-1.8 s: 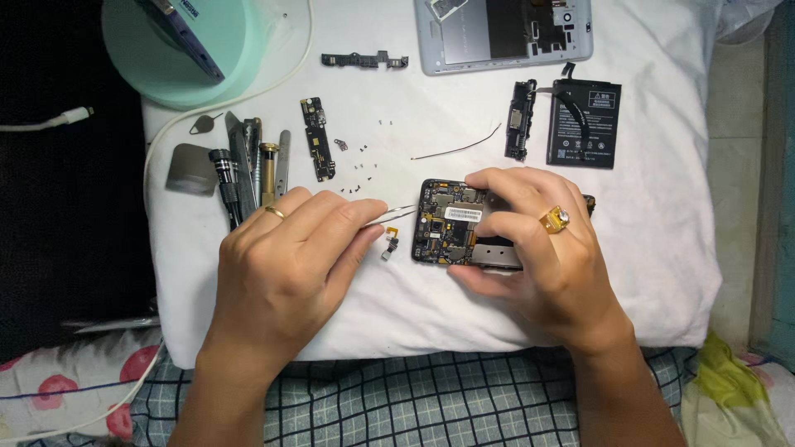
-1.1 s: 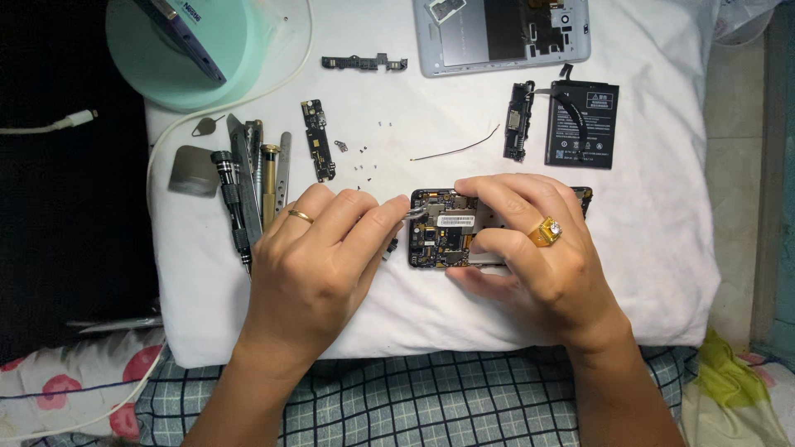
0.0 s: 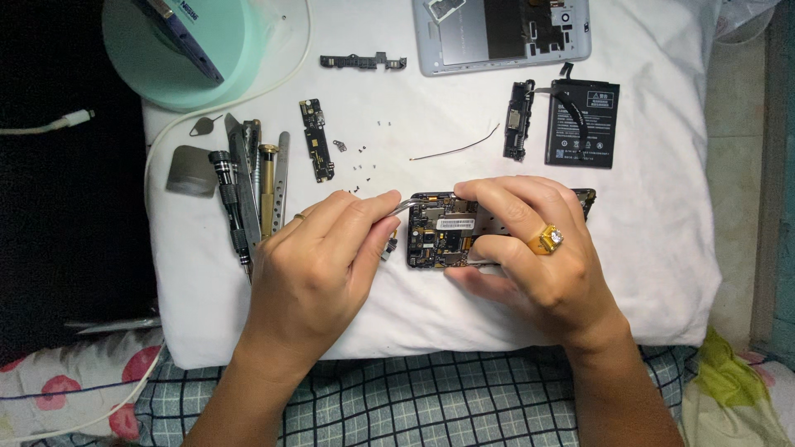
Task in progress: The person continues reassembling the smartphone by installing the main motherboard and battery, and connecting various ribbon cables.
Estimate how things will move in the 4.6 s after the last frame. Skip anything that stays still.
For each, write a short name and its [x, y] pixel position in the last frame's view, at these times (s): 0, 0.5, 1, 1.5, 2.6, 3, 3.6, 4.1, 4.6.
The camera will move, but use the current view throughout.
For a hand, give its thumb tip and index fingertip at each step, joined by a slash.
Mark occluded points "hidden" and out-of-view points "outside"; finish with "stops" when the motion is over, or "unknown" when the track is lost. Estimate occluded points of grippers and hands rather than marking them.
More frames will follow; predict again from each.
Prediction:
curved metal tweezers: [397, 209] [377, 221] [377, 202] [442, 246] [426, 251] [434, 253] [443, 241] [437, 256] [430, 255]
main motherboard with white label: [443, 231] [442, 233] [444, 218] [456, 206] stops
left hand: [390, 218]/[396, 202] [389, 219]/[399, 215] [373, 210]/[382, 188] [431, 248]/[437, 238] [441, 251]/[428, 249] [444, 250]/[429, 253] [444, 246]/[431, 249] [439, 270]/[441, 256] [435, 265]/[434, 260]
right hand: [450, 264]/[482, 246] [452, 270]/[484, 252] [449, 259]/[482, 206] [460, 252]/[502, 199] [440, 247]/[508, 198] [445, 246]/[507, 200] [448, 251]/[503, 204] [469, 260]/[499, 204] [468, 261]/[499, 203]

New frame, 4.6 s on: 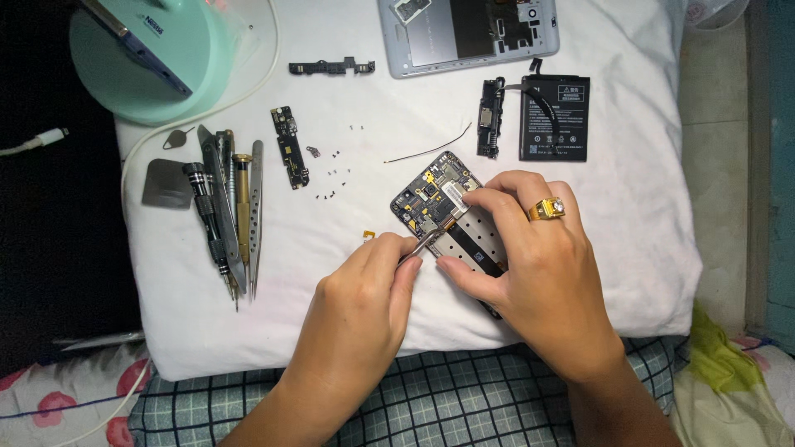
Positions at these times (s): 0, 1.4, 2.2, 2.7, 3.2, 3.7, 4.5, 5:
curved metal tweezers: [407, 255] [344, 209] [383, 246] [391, 245] [396, 242] [397, 243] [389, 245] [390, 244]
main motherboard with white label: [435, 200] [430, 207] [427, 215] stops
left hand: [413, 265]/[412, 259] [348, 216]/[341, 205] [382, 253]/[370, 252] [389, 249]/[385, 247] [388, 246]/[387, 243] [389, 250]/[391, 246] [385, 252]/[384, 245] [382, 251]/[382, 249]
right hand: [446, 259]/[473, 200] [451, 268]/[467, 242] [446, 265]/[463, 235] [447, 261]/[466, 240] stops

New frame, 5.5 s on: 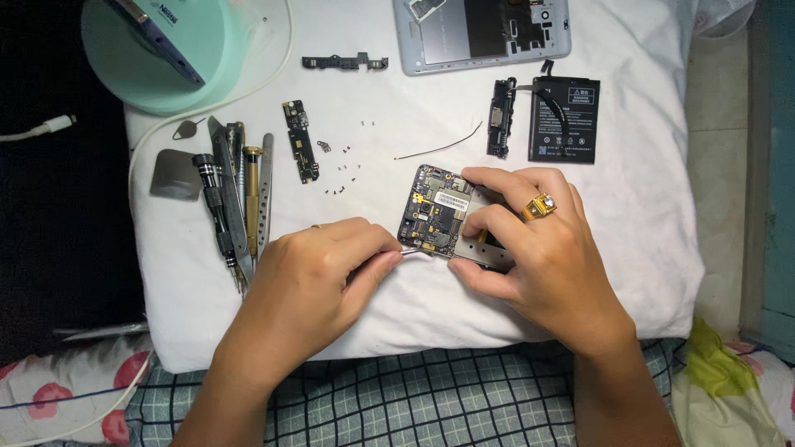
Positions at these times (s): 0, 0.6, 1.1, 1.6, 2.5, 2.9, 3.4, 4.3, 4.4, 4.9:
curved metal tweezers: [400, 252] [374, 221] [379, 221] [383, 232] [347, 230] [345, 233] [361, 235] [392, 245] stops
main motherboard with white label: [437, 212] [437, 214] [441, 214] [461, 216] [511, 182] [502, 185] [502, 170] stops
tiny gold flex connector piece: hidden [379, 232] [379, 232] [379, 232] [379, 232] [379, 235] [401, 241] [420, 251] stops
left hand: [395, 256]/[392, 258] [368, 226]/[367, 229] [374, 227]/[372, 231] [391, 233]/[394, 222] [346, 237]/[334, 233] [346, 238]/[331, 236] [357, 235]/[347, 241] [385, 243]/[378, 250] stops
right hand: [455, 258]/[480, 236] [454, 260]/[463, 230] [441, 268]/[465, 209] [445, 255]/[479, 178] [493, 219]/[519, 160] [490, 221]/[506, 169] [432, 261]/[438, 201] [432, 263]/[441, 251] [433, 263]/[442, 250] [434, 254]/[433, 251]

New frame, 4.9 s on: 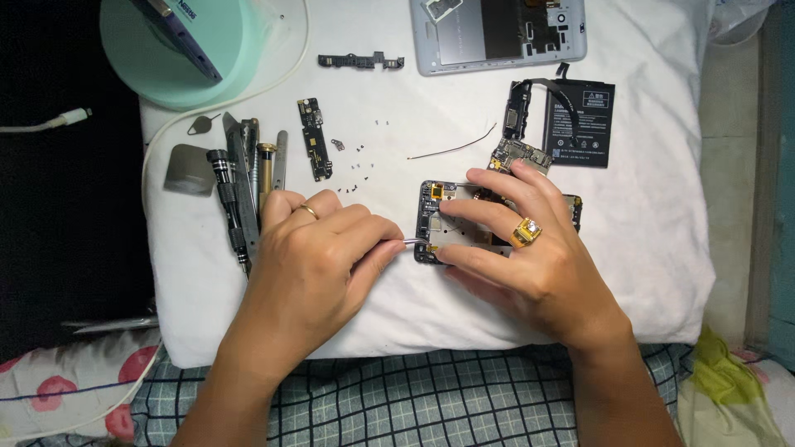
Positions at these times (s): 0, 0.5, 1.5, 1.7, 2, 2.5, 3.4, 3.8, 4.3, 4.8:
curved metal tweezers: [405, 242] [404, 242] [404, 278] [409, 278] [408, 282] [404, 263] [394, 258] stops
left hand: [400, 241]/[388, 245] [399, 240]/[389, 246] [380, 262]/[418, 252] [378, 262]/[423, 250] [382, 259]/[412, 258] [396, 260]/[404, 247] [384, 259]/[392, 243] stops

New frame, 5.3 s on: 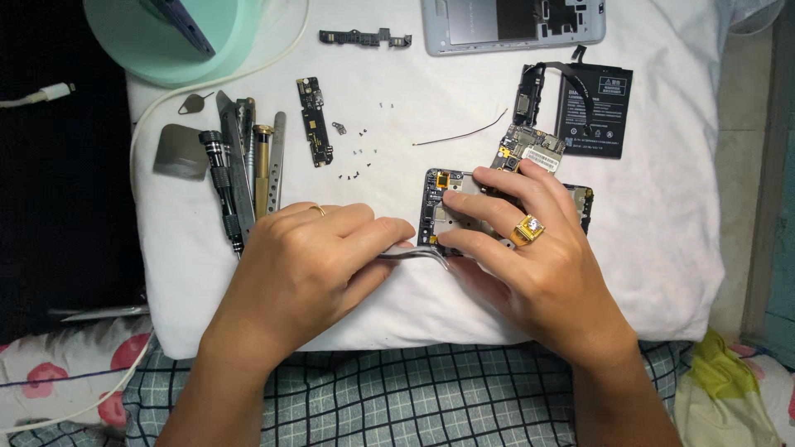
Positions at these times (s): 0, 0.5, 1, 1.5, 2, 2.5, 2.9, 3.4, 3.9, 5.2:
curved metal tweezers: [395, 253] [406, 283] [403, 284] [400, 286] [395, 259] [402, 241] [406, 250] [416, 253] [414, 251] [229, 158]
left hand: [384, 257]/[397, 238] [397, 264]/[407, 262] [397, 267]/[406, 268] [394, 278]/[407, 269] [416, 284]/[385, 256] [400, 249]/[372, 246] [386, 244]/[369, 260] [385, 241]/[378, 259] [381, 240]/[373, 260] [231, 181]/[221, 149]
right hand: [448, 249]/[449, 235] [452, 248]/[453, 244] [460, 247]/[455, 251] [460, 238]/[456, 254] [450, 250]/[454, 237] [459, 242]/[459, 242] [459, 237]/[450, 242] [466, 240]/[459, 246] [452, 250]/[466, 239] [507, 198]/[531, 143]

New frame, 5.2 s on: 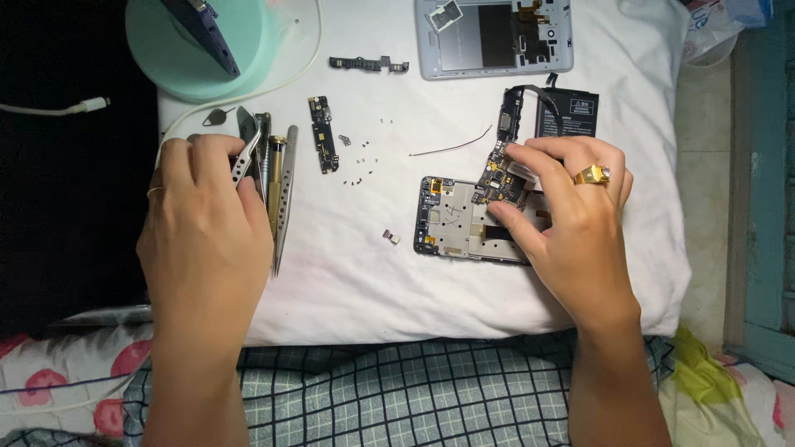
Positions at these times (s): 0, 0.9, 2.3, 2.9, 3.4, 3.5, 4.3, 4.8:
curved metal tweezers: [242, 165] [246, 181] stops
main motherboard with white label: [507, 179] [476, 235] [445, 218] stops
left hand: [244, 185]/[237, 156] [439, 245]/[458, 216] [429, 249]/[431, 200] [433, 244]/[445, 196] [432, 255]/[438, 211] stops
right hand: [493, 203]/[511, 154] [479, 231]/[509, 191] [484, 305]/[458, 269] stops

